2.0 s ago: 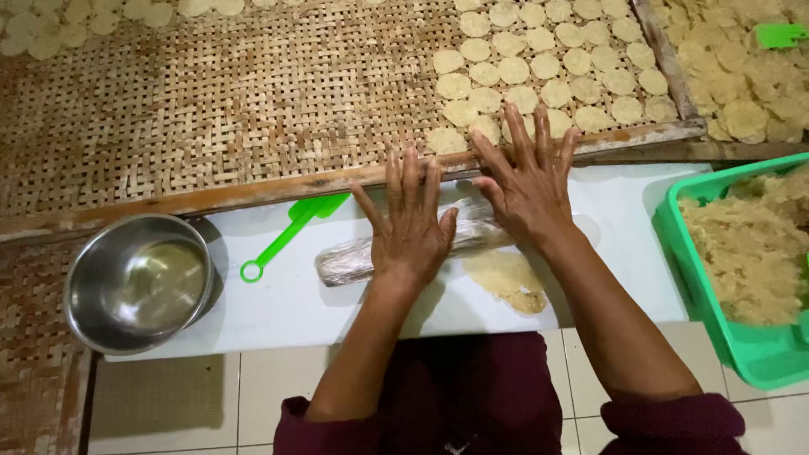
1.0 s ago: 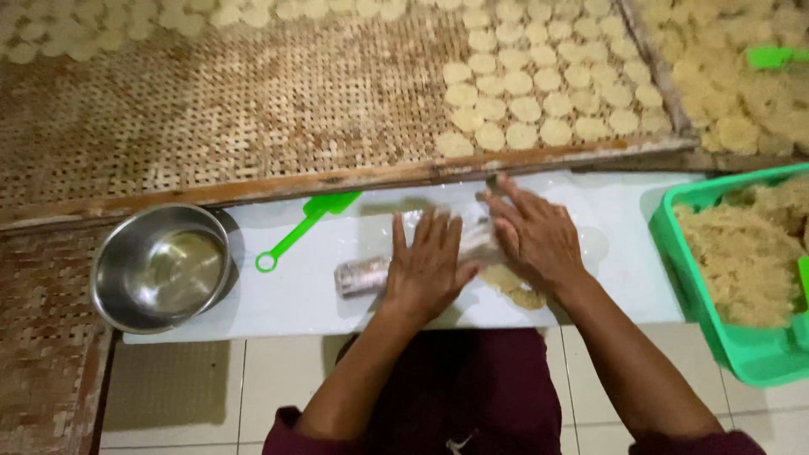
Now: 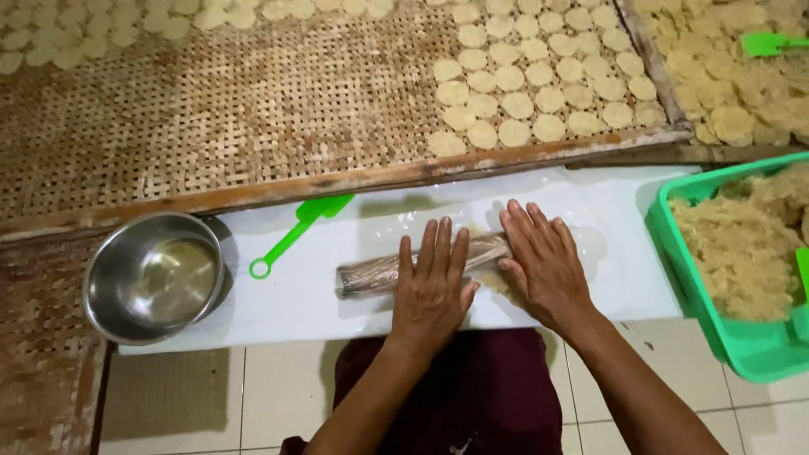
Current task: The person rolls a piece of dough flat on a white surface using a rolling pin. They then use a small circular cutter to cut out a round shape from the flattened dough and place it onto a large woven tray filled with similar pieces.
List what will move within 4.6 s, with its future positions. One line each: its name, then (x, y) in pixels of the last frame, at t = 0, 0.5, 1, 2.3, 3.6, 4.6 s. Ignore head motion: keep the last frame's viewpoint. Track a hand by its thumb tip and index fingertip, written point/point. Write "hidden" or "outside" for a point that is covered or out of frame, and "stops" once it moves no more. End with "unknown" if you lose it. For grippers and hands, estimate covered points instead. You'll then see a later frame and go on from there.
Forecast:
plastic-wrapped wooden rolling pin: (436, 264) (430, 247) (434, 259) (377, 284) (360, 273) (362, 274)
small translucent round cutter: (589, 244) (589, 244) (589, 244) (589, 244) (476, 241) (530, 242)
left hand: (476, 283)/(465, 229) (448, 264)/(447, 219) (474, 250)/(451, 203) (384, 297)/(378, 252) (387, 225)/(362, 207) (391, 224)/(367, 208)
right hand: (500, 261)/(501, 214) (499, 258)/(483, 211) (495, 234)/(487, 193) (586, 272)/(584, 232) (488, 261)/(463, 236) (548, 269)/(532, 225)

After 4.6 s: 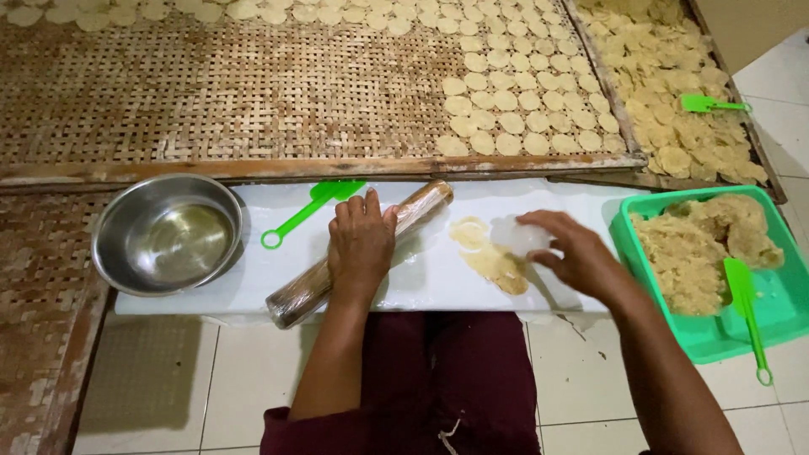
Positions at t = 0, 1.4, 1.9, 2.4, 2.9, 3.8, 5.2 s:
small translucent round cutter: (517, 236) (494, 257) (550, 240) stops
round dough disc: hidden hidden (495, 261) (492, 260) (493, 261) (494, 263) (512, 241)
right hand: (533, 258)/(522, 219) (504, 276)/(485, 245) (554, 260)/(541, 224) (505, 271)/(500, 262) (504, 264)/(493, 244) (499, 277)/(489, 258) (518, 243)/(510, 235)

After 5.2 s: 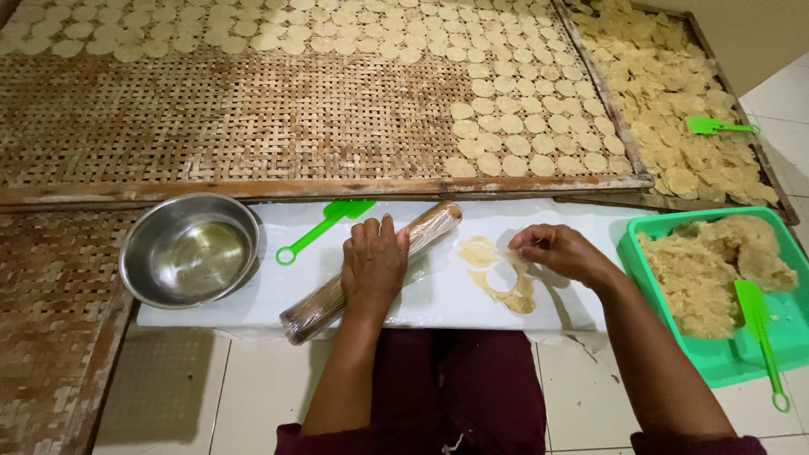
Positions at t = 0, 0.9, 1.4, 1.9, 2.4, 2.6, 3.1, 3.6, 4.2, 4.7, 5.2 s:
plastic-wrapped wooden rolling pin: (373, 270) (374, 270) (391, 257) (392, 257) (393, 257) (392, 256) (392, 253) (391, 254) (391, 248) (382, 264) (383, 268)
round dough disc: (517, 257) (482, 106) (454, 82) (465, 90) stops
left hand: (405, 231)/(386, 220) (408, 238)/(388, 218) (414, 246)/(397, 214) (414, 244)/(397, 214) (413, 242)/(396, 214) (412, 240)/(397, 213) (412, 239)/(396, 212) (412, 237)/(396, 214) (412, 233)/(395, 207) (396, 231)/(392, 205) (377, 234)/(387, 208)
right hand: (523, 258)/(515, 250) (491, 91)/(483, 93) (467, 67)/(458, 67) (476, 81)/(470, 80) (490, 92)/(473, 84) (468, 89)/(470, 95) (473, 94)/(468, 79) (482, 94)/(471, 91) (492, 79)/(470, 64) (546, 187)/(540, 175) (541, 241)/(526, 227)

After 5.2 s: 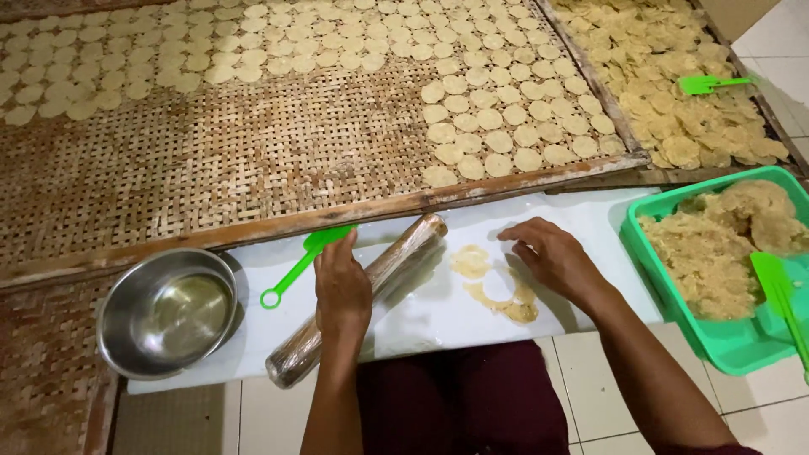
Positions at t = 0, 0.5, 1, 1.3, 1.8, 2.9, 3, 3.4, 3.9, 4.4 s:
small translucent round cutter: (561, 254) (561, 254) (561, 254) (561, 254) (561, 254) (474, 262) (473, 262) (474, 261) (546, 241) (550, 244)
right hand: (520, 250)/(503, 237) (509, 256)/(491, 254) (488, 259)/(463, 246) (504, 251)/(475, 230) (557, 271)/(543, 245) (475, 285)/(456, 252) (475, 284)/(456, 255) (475, 287)/(454, 257) (543, 265)/(530, 228) (463, 283)/(459, 266)

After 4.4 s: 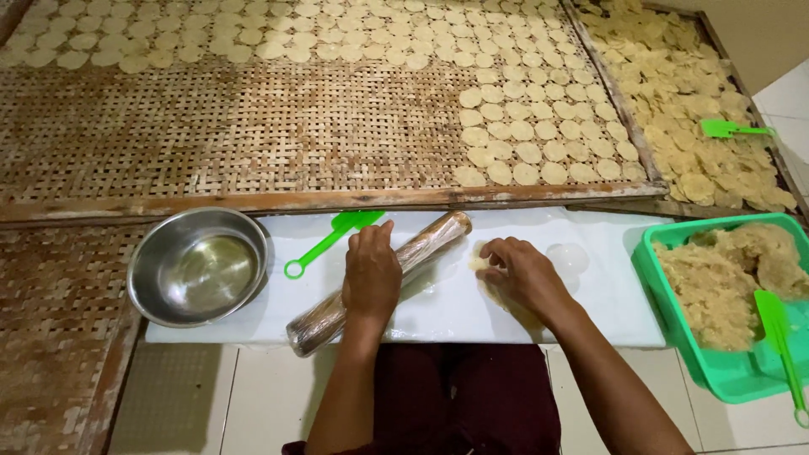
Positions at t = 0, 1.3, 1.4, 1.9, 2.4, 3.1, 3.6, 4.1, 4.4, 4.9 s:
plastic-wrapped wooden rolling pin: (380, 282) (379, 283) (379, 285) (378, 280) (381, 281) (394, 280) (508, 292) (505, 253) (503, 274) (483, 242)
flattened piece of yellow dough: (498, 284) (517, 301) (518, 303) (503, 295) (528, 298) stops
left hand: (386, 250)/(391, 228) (390, 251)/(398, 231) (389, 252)/(398, 232) (399, 255)/(392, 244) (401, 257)/(395, 246) (423, 286)/(413, 246) (519, 299)/(510, 269) (511, 218)/(514, 178) (516, 281)/(500, 241) (479, 274)/(461, 231)
right hand: (487, 277)/(486, 260) (572, 313)/(542, 291) (577, 318)/(545, 289) (527, 296)/(518, 288) (568, 313)/(548, 297) (608, 273)/(596, 259) (563, 325)/(566, 283) (561, 235)/(555, 211) (560, 274)/(563, 235) (532, 332)/(543, 303)

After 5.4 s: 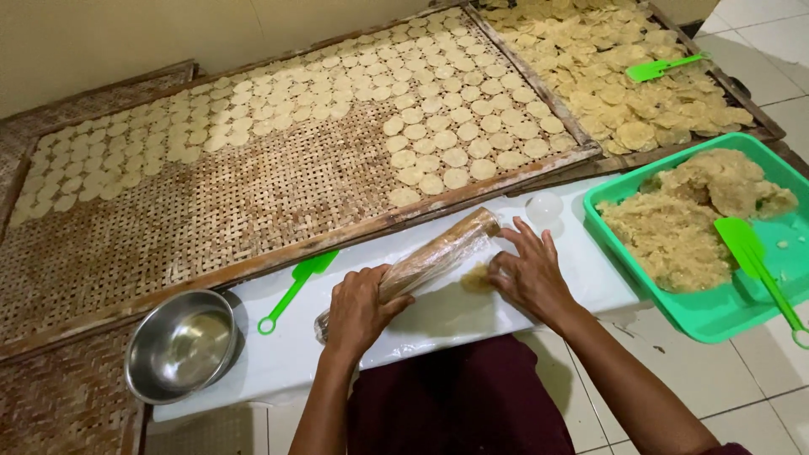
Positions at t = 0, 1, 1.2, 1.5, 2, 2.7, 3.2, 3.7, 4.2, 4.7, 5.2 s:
plastic-wrapped wooden rolling pin: (410, 273) (445, 272) (445, 265) (445, 266) (445, 286) (440, 273) (445, 308) (451, 268) (450, 298) (449, 246) (451, 273)
left hand: (407, 303)/(390, 271) (449, 288)/(438, 258) (452, 250)/(430, 219) (442, 245)/(432, 221) (449, 286)/(434, 251) (438, 254)/(426, 220) (432, 324)/(432, 287) (424, 278)/(424, 253) (465, 304)/(447, 258) (431, 202)/(432, 160) (444, 251)/(439, 216)
right hand: (489, 278)/(494, 273) (492, 221)/(486, 223) (490, 213)/(481, 206) (493, 214)/(485, 195) (511, 251)/(499, 223) (491, 230)/(483, 201) (499, 308)/(495, 263) (527, 283)/(525, 243) (497, 294)/(496, 251) (481, 199)/(482, 170) (496, 235)/(490, 208)

